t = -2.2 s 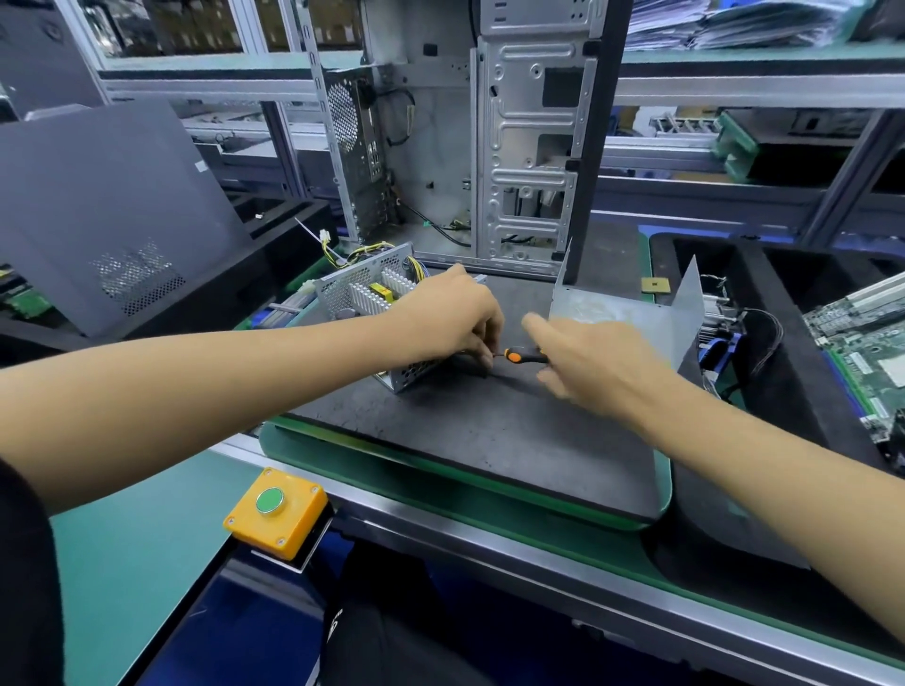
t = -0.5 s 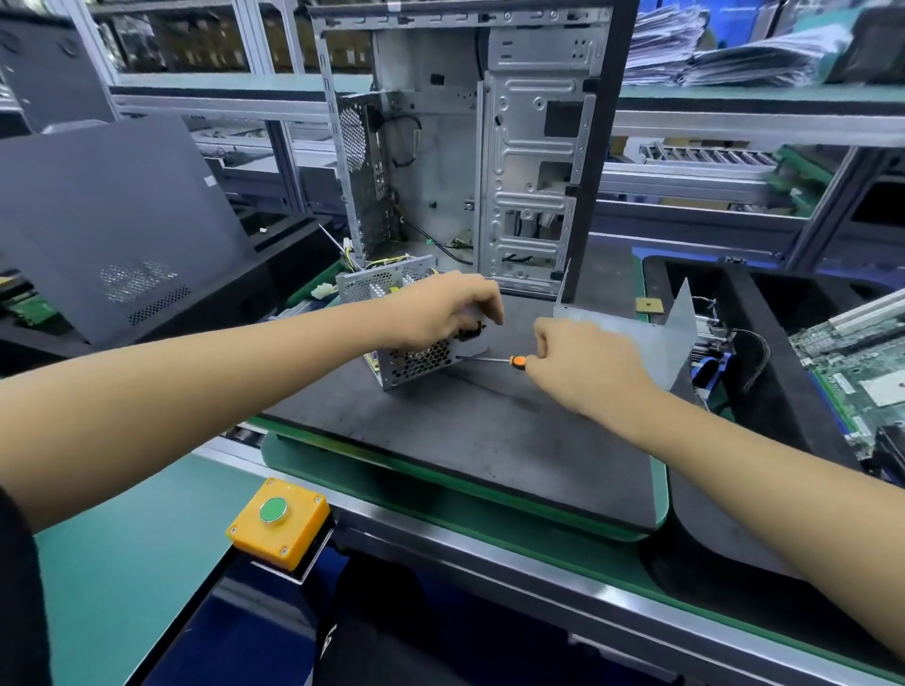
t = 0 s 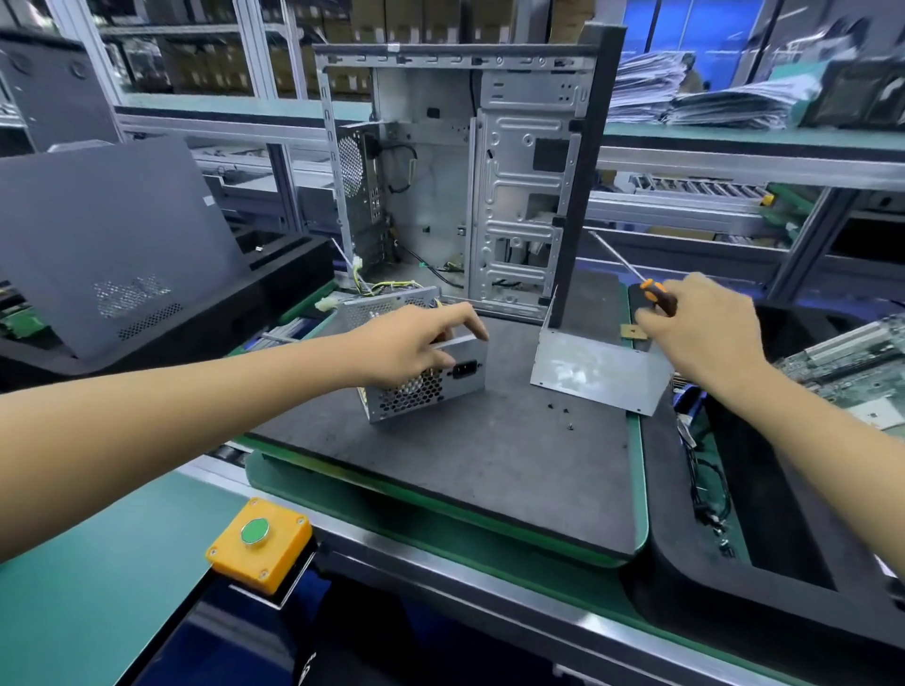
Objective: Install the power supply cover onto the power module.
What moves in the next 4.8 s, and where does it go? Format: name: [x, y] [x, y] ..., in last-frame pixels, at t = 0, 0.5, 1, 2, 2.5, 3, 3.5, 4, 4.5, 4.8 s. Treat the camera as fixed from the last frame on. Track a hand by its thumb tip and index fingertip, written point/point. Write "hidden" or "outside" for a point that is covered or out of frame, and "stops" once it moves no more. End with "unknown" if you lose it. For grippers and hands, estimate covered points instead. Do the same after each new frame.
orange and black screwdriver: [646, 284] [672, 281] [649, 216] [515, 250] [496, 275] [497, 256] [495, 233] [488, 264] [478, 277] [487, 285]
grey metal power supply cover: [597, 371] [600, 360] [527, 233] [378, 236] [368, 274] [385, 271] [389, 263] [404, 290] [397, 299] [396, 302]
left hand: [454, 361]/[480, 337] [560, 286]/[528, 311] [460, 176]/[496, 235] [383, 296]/[365, 207] [368, 350]/[360, 257] [372, 337]/[376, 258] [373, 313]/[381, 236] [377, 355]/[394, 287] [381, 366]/[393, 298] [383, 365]/[394, 299]
right hand: [644, 306]/[674, 325] [684, 322]/[687, 324] [630, 247]/[640, 253] [478, 293]/[491, 295] [460, 308]/[459, 287] [469, 316]/[454, 264] [478, 283]/[476, 269] [492, 316]/[477, 296] [475, 325]/[488, 309] [478, 330]/[473, 310]

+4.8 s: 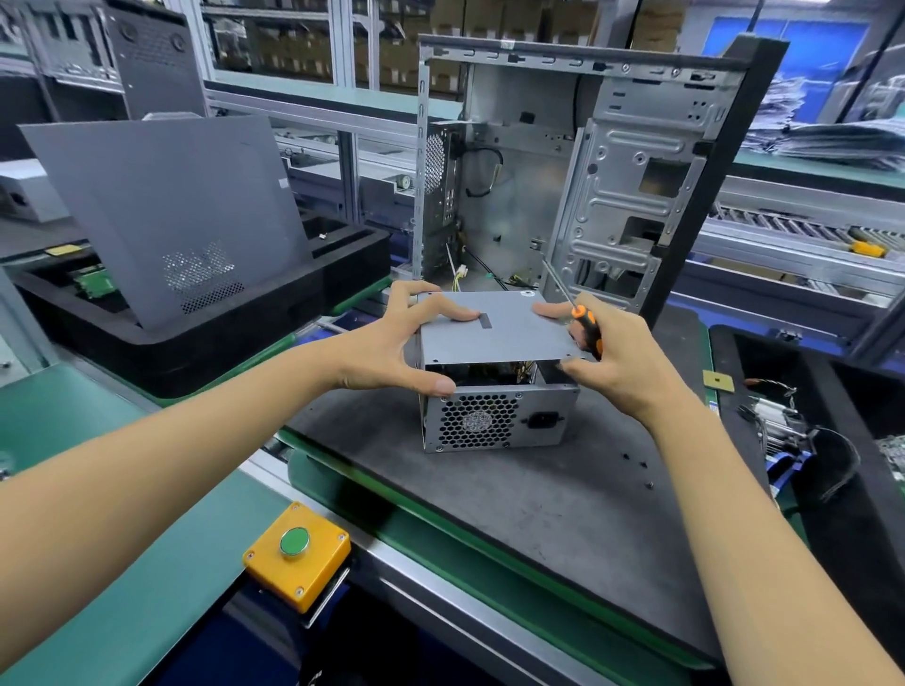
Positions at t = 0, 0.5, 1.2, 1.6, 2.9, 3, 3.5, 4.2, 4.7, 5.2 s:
orange and black screwdriver: [580, 313] [598, 302] [617, 262] [616, 272] [582, 316] [580, 321] [575, 316] [551, 333] [548, 348] [532, 337]
power module with fan grille: [495, 400] [495, 400] [495, 400] [495, 400] [495, 400] [495, 400] [495, 400] [459, 398] [462, 392] [451, 395]
grey metal power supply cover: [496, 327] [501, 322] [510, 287] [512, 293] [499, 342] [500, 342] [498, 344] [471, 371] [460, 356] [451, 349]
left hand: [457, 386]/[472, 313] [460, 378]/[475, 305] [469, 341]/[477, 272] [476, 341]/[481, 278] [449, 417]/[467, 329] [448, 417]/[468, 329] [448, 411]/[469, 330] [560, 377]/[539, 316] [549, 344]/[532, 316] [515, 337]/[515, 306]
right hand: [564, 361]/[557, 337] [557, 340]/[554, 334] [568, 294]/[569, 298] [566, 301]/[569, 308] [553, 352]/[567, 368] [552, 351]/[558, 364] [547, 339]/[548, 351] [540, 377]/[527, 350] [537, 385]/[538, 371] [527, 363]/[544, 351]

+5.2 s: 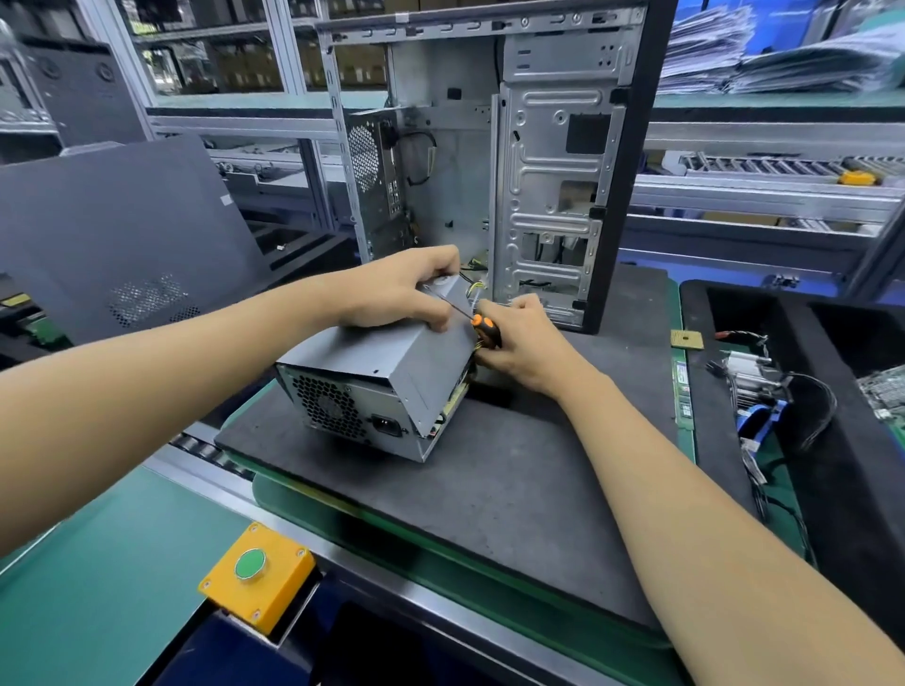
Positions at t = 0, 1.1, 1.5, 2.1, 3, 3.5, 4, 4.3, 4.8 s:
orange and black screwdriver: [478, 322] [488, 262] [492, 289] [487, 301] [487, 293] [496, 292] [495, 294] [492, 294] [486, 260]
power module with fan grille: [375, 396] [368, 379] [381, 395] [369, 397] [380, 400] [377, 396] [374, 398] [376, 406] [356, 404]
grey metal power supply cover: [389, 347] [390, 339] [402, 364] [376, 363] [376, 362] [387, 369] [380, 370] [391, 384] [393, 362]
left hand: [446, 326]/[443, 293] [435, 319]/[441, 290] [475, 349]/[483, 300] [425, 417]/[465, 366] [433, 420]/[464, 377] [415, 442]/[446, 427] [419, 450]/[452, 424] [466, 472]/[500, 427] [391, 422]/[466, 346]
right hand: [478, 349]/[491, 334] [472, 318]/[487, 300] [484, 341]/[503, 322] [488, 343]/[496, 326] [480, 341]/[483, 333] [465, 338]/[494, 326] [488, 344]/[499, 328] [489, 343]/[497, 328] [476, 293]/[461, 296]

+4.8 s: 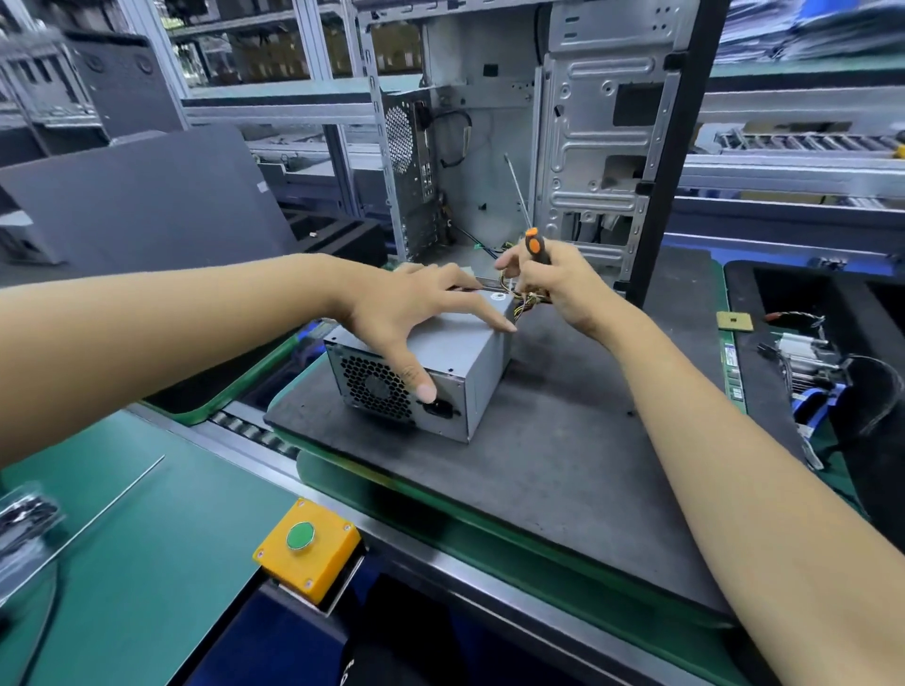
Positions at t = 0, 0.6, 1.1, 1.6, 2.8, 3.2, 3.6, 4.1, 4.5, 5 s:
orange and black screwdriver: [533, 236] [517, 249] [583, 315] [576, 339] [576, 339] [576, 339] [576, 339] [576, 339] [576, 339] hidden
power module with fan grille: [413, 378] [412, 376] [411, 362] [440, 347] [409, 359] [411, 357] [417, 362] [434, 359] [424, 342] [414, 377]
grey metal power supply cover: [438, 341] [438, 343] [440, 311] [462, 267] [413, 291] [408, 282] [415, 293] [439, 281] [429, 283] [393, 335]
left hand: [438, 399]/[510, 325] [451, 394]/[508, 334] [441, 356]/[489, 289] [429, 291]/[443, 221] [407, 297]/[431, 262] [392, 205]/[393, 209] [402, 264]/[411, 263] [376, 284]/[414, 311] [405, 289]/[392, 244] [348, 430]/[365, 320]
right hand: [518, 272]/[502, 276] [513, 272]/[510, 286] [584, 332]/[594, 330] [513, 266]/[514, 256] [443, 239]/[417, 228] [441, 241]/[415, 234] [432, 254]/[426, 244] [461, 254]/[456, 245] [495, 280]/[488, 277] [356, 362]/[314, 280]

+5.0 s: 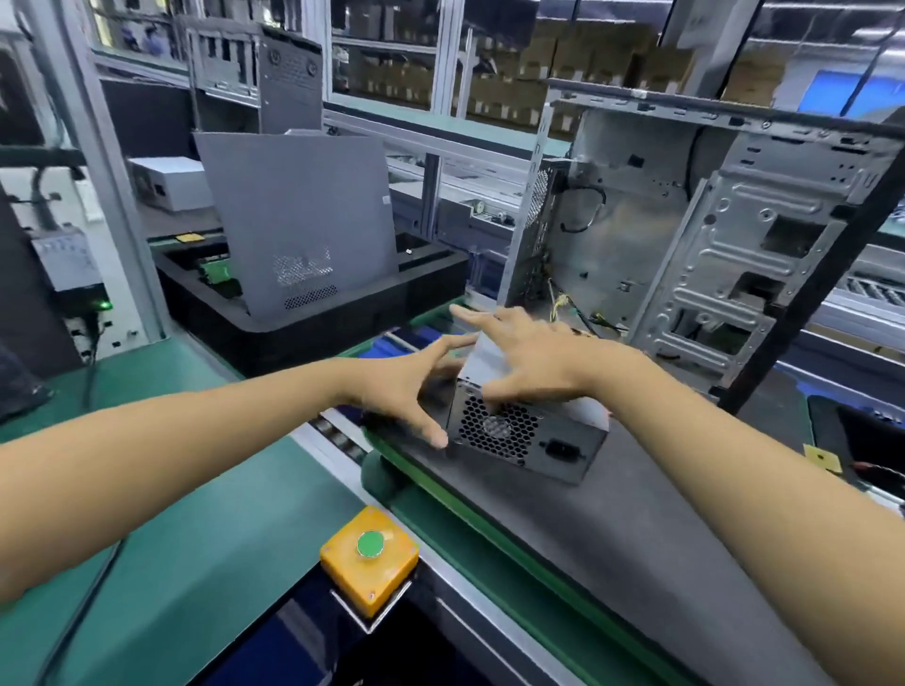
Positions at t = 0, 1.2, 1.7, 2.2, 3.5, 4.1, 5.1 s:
power module with fan grille: [526, 424] [567, 442] [564, 445] [570, 444] [579, 447] [588, 440] [595, 449]
grey metal power supply cover: [516, 379] [557, 401] [554, 397] [564, 389] [563, 393] [572, 383] [590, 370]
left hand: [442, 453]/[477, 353] [518, 489]/[491, 351] [519, 488]/[491, 354] [519, 477]/[492, 342] [537, 461]/[497, 374] [579, 476]/[493, 328] [595, 428]/[546, 338]
right hand: [479, 394]/[454, 307] [488, 323]/[497, 330] [473, 325]/[483, 349] [496, 321]/[528, 314] [489, 339]/[512, 315] [496, 316]/[499, 305] [607, 338]/[612, 375]

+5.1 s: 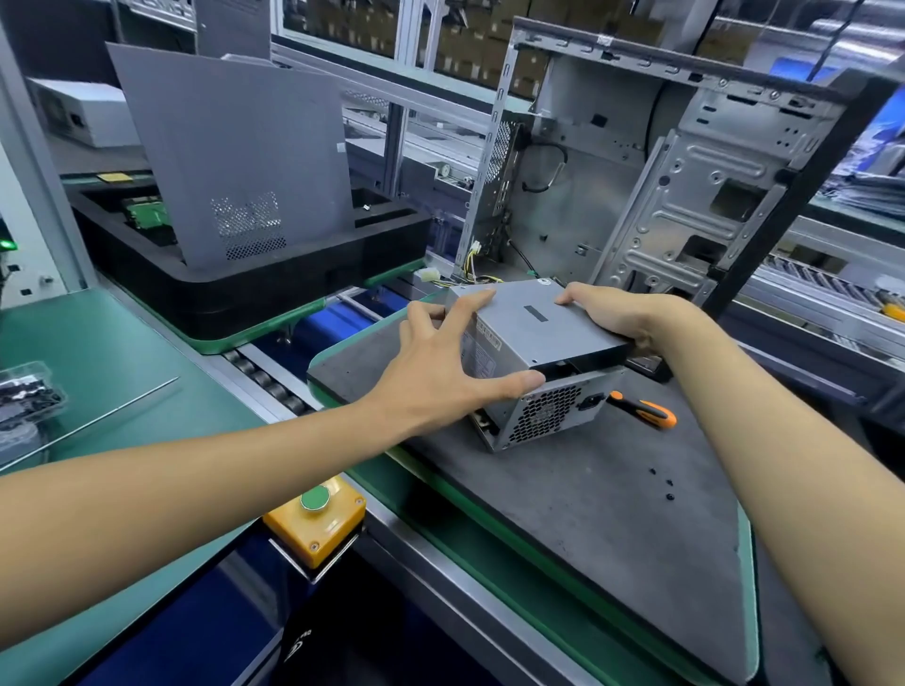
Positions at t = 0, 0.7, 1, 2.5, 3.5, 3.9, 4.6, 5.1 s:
grey metal power supply cover: [540, 325] [534, 338] [533, 339] [529, 342] [532, 344] [534, 341] [533, 333] [532, 327]
left hand: [539, 378]/[497, 291] [529, 434]/[486, 304] [526, 436]/[485, 307] [494, 437]/[461, 290] [476, 414]/[504, 303] [480, 400]/[464, 305] [474, 345]/[465, 312] [479, 277]/[486, 315]
right hand: [559, 297]/[561, 333] [555, 309]/[557, 346] [555, 310]/[558, 350] [557, 316]/[556, 350] [557, 318]/[558, 351] [555, 312]/[556, 342] [559, 306]/[559, 335] [563, 304]/[553, 325]

